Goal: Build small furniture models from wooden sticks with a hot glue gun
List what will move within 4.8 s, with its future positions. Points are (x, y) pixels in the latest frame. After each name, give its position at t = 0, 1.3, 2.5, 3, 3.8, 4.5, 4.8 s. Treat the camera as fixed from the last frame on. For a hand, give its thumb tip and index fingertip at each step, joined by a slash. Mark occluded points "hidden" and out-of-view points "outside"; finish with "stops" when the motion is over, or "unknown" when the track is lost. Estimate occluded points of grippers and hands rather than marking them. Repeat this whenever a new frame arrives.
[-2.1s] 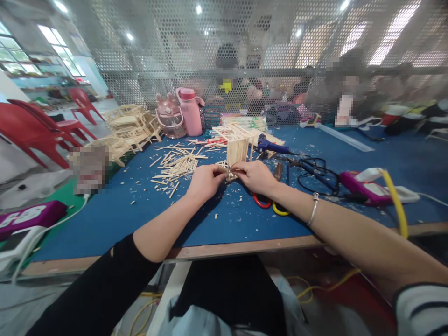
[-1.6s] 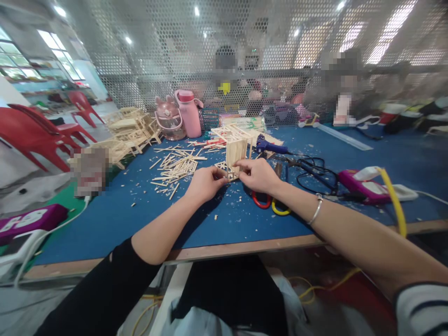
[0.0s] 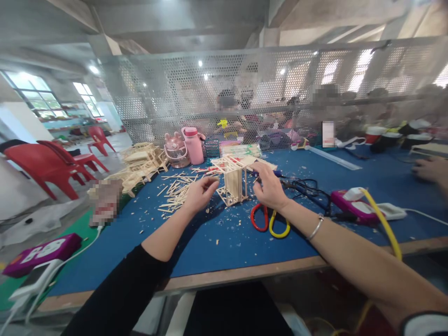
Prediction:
wooden stick bench model: (234, 186) (228, 170) (228, 181) stops
left hand: (218, 184)/(220, 182) (216, 184)/(212, 176) (219, 186)/(204, 173) (220, 188)/(203, 174) (199, 192)/(206, 183) (192, 201)/(192, 199) (198, 195)/(202, 190)
right hand: (256, 184)/(248, 167) (248, 170)/(247, 172) (244, 187)/(249, 189) (244, 187)/(250, 189) (245, 184)/(253, 190) (245, 190)/(251, 192) (245, 192)/(249, 193)

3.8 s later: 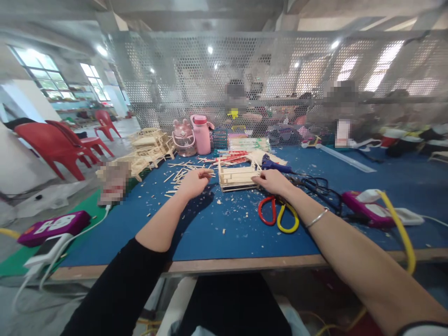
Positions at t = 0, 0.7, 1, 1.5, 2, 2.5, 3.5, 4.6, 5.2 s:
blue-handled cutting pliers: (307, 184) (307, 184) (307, 184) (307, 184) (307, 184) (307, 184) (307, 184) (319, 155) (213, 155)
left hand: (207, 182)/(214, 173) (199, 190)/(199, 188) (205, 184)/(209, 180) (218, 178)/(215, 170) (215, 190)/(214, 181) (177, 195)/(178, 193) (185, 183)/(187, 180) (189, 171)/(190, 168) (212, 165)/(213, 181)
right hand: (253, 177)/(261, 184) (253, 183)/(259, 186) (253, 185)/(257, 187) (253, 171)/(257, 178) (251, 186)/(254, 188) (265, 184)/(273, 188) (291, 190)/(301, 195) (334, 168)/(350, 177) (269, 169)/(272, 162)

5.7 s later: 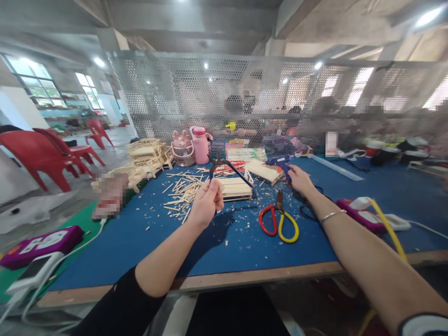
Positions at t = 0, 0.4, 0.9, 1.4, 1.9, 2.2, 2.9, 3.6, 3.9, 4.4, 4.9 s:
blue-handled cutting pliers: (225, 168) (226, 168) (241, 179) (251, 186) (276, 178) (280, 180) (265, 184) (252, 196) stops
thin wooden stick: hidden hidden hidden hidden hidden hidden (223, 175) (240, 195) stops
left hand: (218, 178)/(219, 192) (221, 180)/(220, 195) (237, 190)/(234, 204) (246, 196)/(243, 211) (188, 193)/(187, 193) (185, 201)/(189, 199) (222, 181)/(226, 180) (245, 195)/(242, 199) (245, 197)/(240, 201) (246, 198)/(241, 202) (244, 200)/(245, 208)
right hand: (288, 170)/(284, 165) (281, 168)/(279, 166) (274, 172)/(270, 168) (262, 208)/(242, 198) (279, 185)/(260, 174) (279, 183)/(266, 173) (266, 200)/(254, 175) (261, 208)/(247, 189) (262, 209)/(248, 191) (261, 209)/(249, 196) (263, 210)/(251, 201)

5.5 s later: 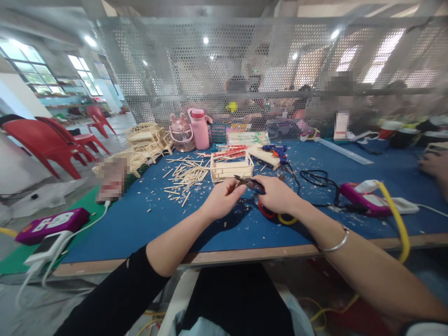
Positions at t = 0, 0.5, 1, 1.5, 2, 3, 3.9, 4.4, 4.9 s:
blue-handled cutting pliers: (250, 183) (248, 184) (257, 174) (251, 179) (247, 185) (299, 188) stops
thin wooden stick: (239, 184) (238, 183) (219, 174) (222, 173) (226, 172) (225, 175) (249, 157) (239, 172) (233, 178)
left hand: (246, 186)/(243, 195) (239, 180)/(235, 198) (217, 174)/(216, 186) (189, 163)/(184, 156) (229, 172)/(229, 174) (228, 175)/(226, 164) (176, 160)/(172, 156) (189, 161)/(190, 145) (212, 177)/(211, 167)
right hand: (260, 195)/(248, 185) (259, 189)/(255, 179) (259, 188)/(250, 177) (260, 191)/(251, 180) (257, 195)/(249, 180) (227, 180)/(219, 183) (249, 159)/(251, 167) (239, 176)/(241, 177) (237, 181)/(235, 182)

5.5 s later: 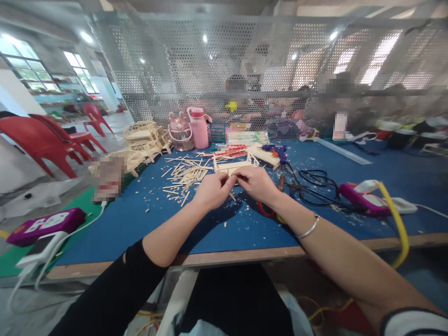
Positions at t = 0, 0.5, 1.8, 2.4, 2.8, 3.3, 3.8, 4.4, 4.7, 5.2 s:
red and yellow scissors: (277, 203) (277, 203) (252, 181) (252, 186) (254, 185) (253, 185) (250, 185) (249, 186) (249, 185) (253, 182)
thin wooden stick: (233, 175) (231, 178) (230, 159) (236, 165) (238, 165) (234, 167) stops
left hand: (234, 177)/(226, 189) (235, 179)/(234, 190) (229, 163)/(232, 172) (235, 168)/(233, 180) (237, 170)/(235, 179) (232, 165)/(235, 184) (233, 168)/(232, 185) (232, 168)/(231, 184) (234, 168)/(234, 185) (235, 170)/(234, 188)
right hand: (238, 179)/(232, 182) (271, 179)/(260, 167) (243, 192)/(238, 180) (251, 190)/(236, 185) (248, 186)/(243, 190) (244, 193)/(236, 183) (244, 191)/(232, 182) (244, 194)/(232, 183) (246, 194)/(233, 183) (246, 189)/(241, 192)

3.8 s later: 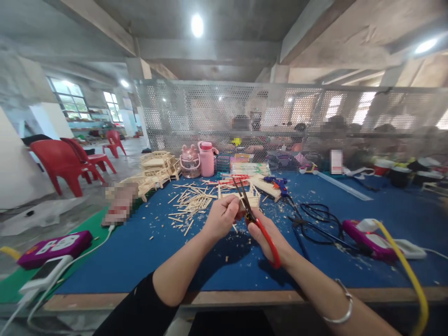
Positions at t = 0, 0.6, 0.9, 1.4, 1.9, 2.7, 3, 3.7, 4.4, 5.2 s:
red and yellow scissors: (253, 218) (252, 219) (252, 218) (255, 215) (270, 213) (290, 228) stops
thin wooden stick: (239, 199) (239, 199) (239, 200) (240, 200) hidden hidden (241, 199) (239, 211) (239, 204) (236, 206)
left hand: (237, 199)/(237, 215) (237, 200)/(236, 214) (239, 200)/(238, 215) (239, 202)/(238, 218) (252, 214)/(243, 232) (233, 195)/(233, 212) (240, 197)/(243, 210) (210, 188)/(212, 194) (221, 200)/(220, 195) (221, 201)/(222, 196)
right hand: (247, 223)/(237, 213) (248, 225)/(237, 214) (249, 226)/(237, 214) (249, 221)/(244, 223) (255, 211)/(256, 203) (280, 226)/(289, 230) (242, 201)/(239, 200) (241, 215)/(237, 215) (238, 207)/(237, 207) (237, 209)/(234, 209)

